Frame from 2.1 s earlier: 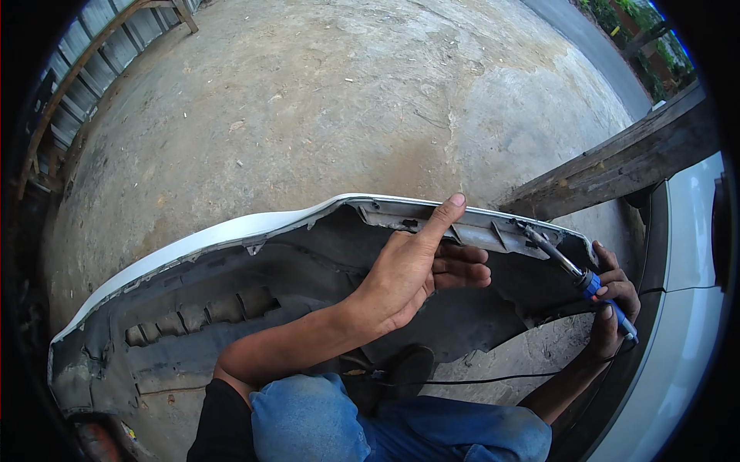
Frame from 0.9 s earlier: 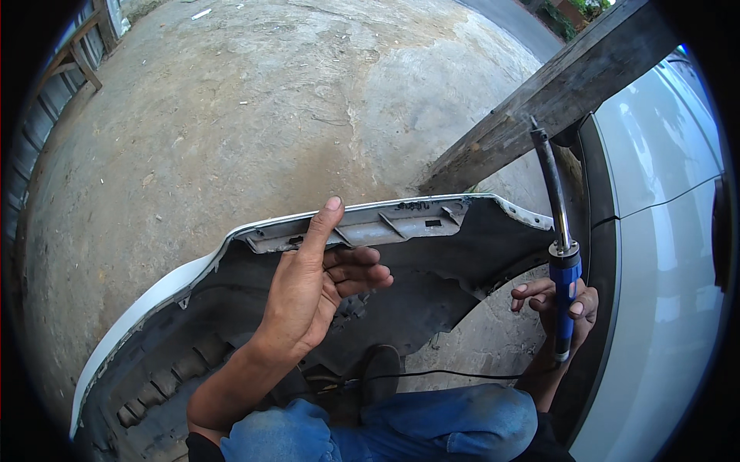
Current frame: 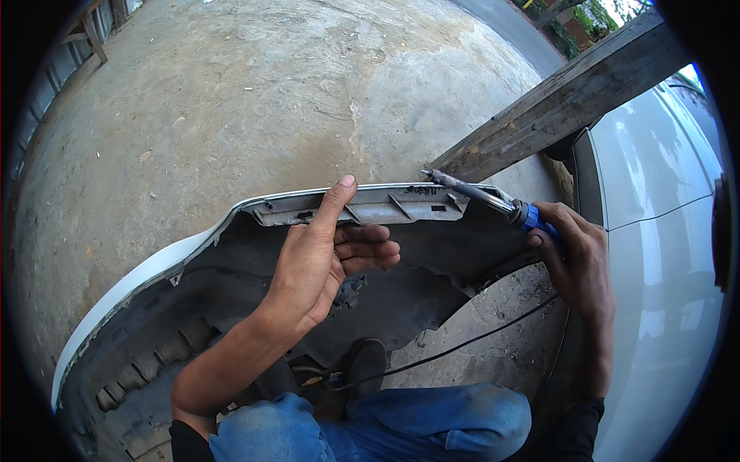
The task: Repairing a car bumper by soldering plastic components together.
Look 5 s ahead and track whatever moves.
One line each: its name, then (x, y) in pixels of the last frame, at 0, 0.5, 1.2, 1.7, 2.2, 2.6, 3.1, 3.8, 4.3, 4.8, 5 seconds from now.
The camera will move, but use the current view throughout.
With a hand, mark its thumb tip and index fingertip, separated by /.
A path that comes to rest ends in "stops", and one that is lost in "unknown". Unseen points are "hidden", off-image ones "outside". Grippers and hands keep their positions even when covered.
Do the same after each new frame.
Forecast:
blue-handled soldering iron: (517, 213) (512, 219) (510, 220) (509, 221) (515, 226) (514, 224) (526, 199) (512, 202) (521, 202) (580, 215) (549, 229)
white car bumper: (237, 268) (236, 268) (236, 267) (235, 268) (236, 267) (236, 266) (235, 267) (235, 267) (231, 266) (220, 300) (231, 268)
left hand: (352, 180)/(363, 211) (351, 180)/(364, 213) (349, 180)/(369, 213) (349, 178)/(369, 213) (349, 180)/(372, 215) (346, 176)/(375, 221) (349, 180)/(366, 212) (342, 178)/(374, 223) (335, 182)/(362, 218) (363, 175)/(395, 218) (340, 180)/(361, 213)
right hand: (528, 236)/(531, 210) (526, 241)/(532, 218) (525, 242)/(534, 217) (526, 244)/(536, 219) (528, 248)/(538, 221) (521, 247)/(530, 217) (535, 215)/(539, 192) (523, 221)/(521, 189) (531, 220)/(529, 189) (562, 239)/(553, 229) (510, 229)/(506, 231)

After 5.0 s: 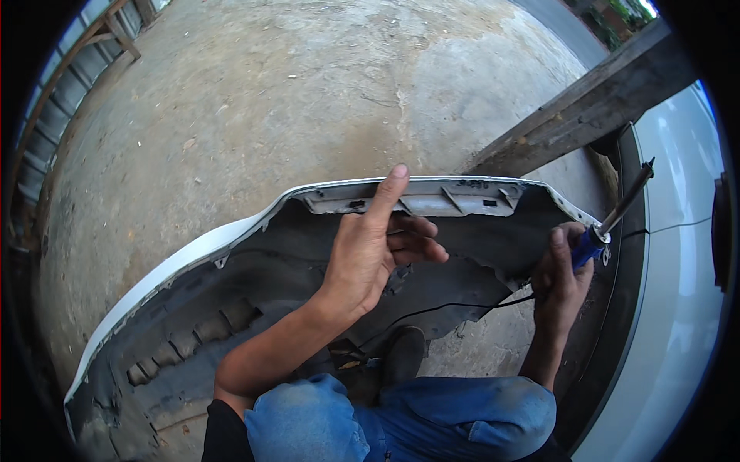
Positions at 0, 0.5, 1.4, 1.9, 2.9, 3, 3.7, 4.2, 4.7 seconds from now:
blue-handled soldering iron: (597, 236) (526, 231) (526, 217) (527, 213) (538, 213) (538, 212) (543, 211) stops
white car bumper: (283, 254) (291, 258) (285, 252) (273, 258) (267, 251) stops
left hand: (399, 172)/(417, 205) (391, 178)/(420, 214) (382, 215)/(411, 236) (402, 254)/(398, 226) (420, 221)/(433, 206) (422, 221)/(435, 206) (432, 229)/(439, 208) (432, 225)/(444, 205) (432, 221)/(447, 200)
right hand: (560, 231)/(556, 233) (477, 228)/(467, 229) (478, 219)/(474, 256) (476, 215)/(475, 252) (486, 215)/(489, 243) (488, 216)/(490, 243) stops

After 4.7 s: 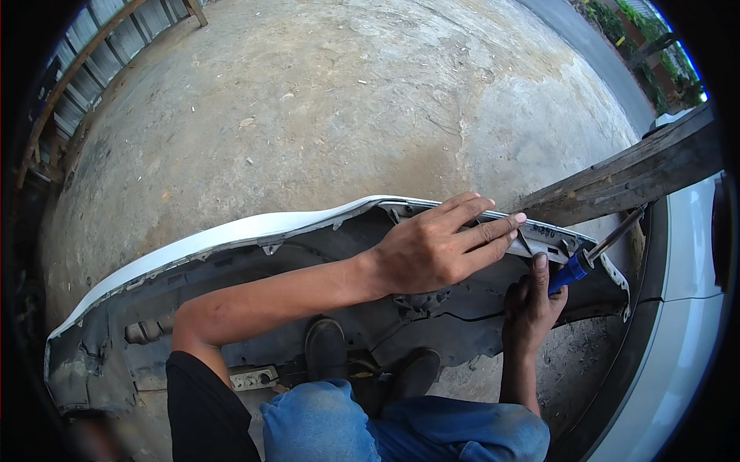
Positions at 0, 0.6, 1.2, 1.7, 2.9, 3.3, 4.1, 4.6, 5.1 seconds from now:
blue-handled soldering iron: (586, 258) (585, 263) (578, 256) (582, 254) (583, 255) (585, 257) (583, 257) (582, 258) (570, 254)
white car bumper: (326, 252) (334, 248) (332, 247) (328, 242) (342, 284) (341, 284) (347, 286) (349, 286) (355, 287)
left hand: (492, 251)/(509, 235) (489, 252)/(509, 239) (476, 244)/(498, 231) (481, 241)/(506, 223) (381, 205)/(387, 193) (374, 203)/(379, 194) (392, 213)/(384, 194) (406, 225)/(401, 189) (399, 227)/(392, 190)
right hand: (541, 255)/(537, 277) (538, 256)/(533, 274) (533, 250)/(525, 273) (539, 250)/(532, 279) (538, 252)/(534, 276) (538, 253)/(534, 279) (538, 251)/(533, 275) (535, 252)/(530, 277) (521, 249)/(516, 268)

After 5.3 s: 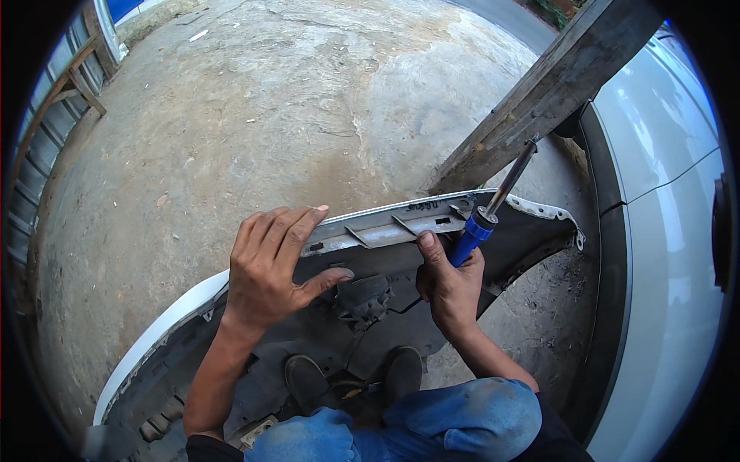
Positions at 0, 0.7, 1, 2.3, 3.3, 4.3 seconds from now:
blue-handled soldering iron: (486, 216) (475, 216) (478, 215) (489, 208) (539, 225) (518, 210)
white car bumper: (289, 329) (301, 325) (301, 327) (253, 312) (269, 297) (261, 293)
left hand: (346, 268)/(321, 207) (384, 249)/(375, 195) (382, 252)/(373, 196) (340, 209)/(355, 270) (348, 203)/(344, 261) (357, 205)/(364, 250)
right hand: (427, 233)/(428, 260) (417, 237)/(413, 244) (418, 237)/(415, 244) (437, 224)/(442, 253) (561, 251)/(518, 238) (527, 235)/(537, 200)

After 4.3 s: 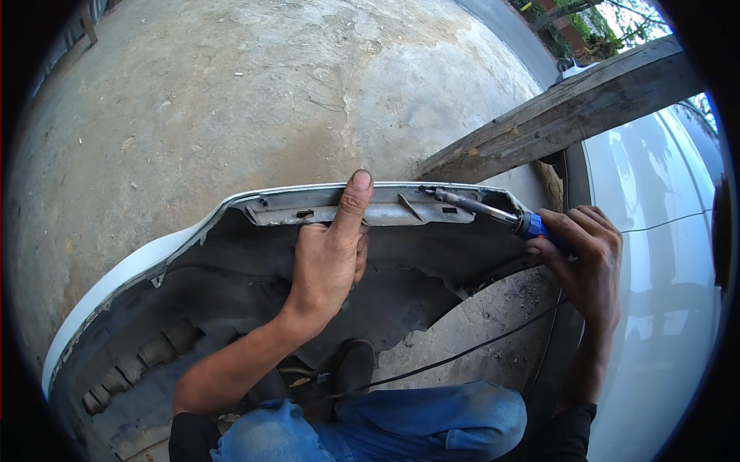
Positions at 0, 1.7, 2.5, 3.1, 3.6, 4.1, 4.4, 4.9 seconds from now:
blue-handled soldering iron: (521, 223) (523, 215) (524, 220) (556, 222) (535, 231) (521, 229) (518, 226) (513, 225)
left hand: (363, 181)/(358, 233) (368, 178)/(349, 235) (367, 182)/(348, 239) (368, 180)/(350, 237) (368, 182)/(351, 238) (367, 182)/(352, 233) (361, 180)/(345, 236) (359, 179)/(339, 237)
right hand: (526, 248)/(541, 217) (528, 238)/(537, 214) (530, 242)/(537, 225) (548, 248)/(563, 229) (534, 261)/(548, 239) (524, 259)/(533, 234) (525, 255)/(527, 232) (525, 252)/(524, 237)

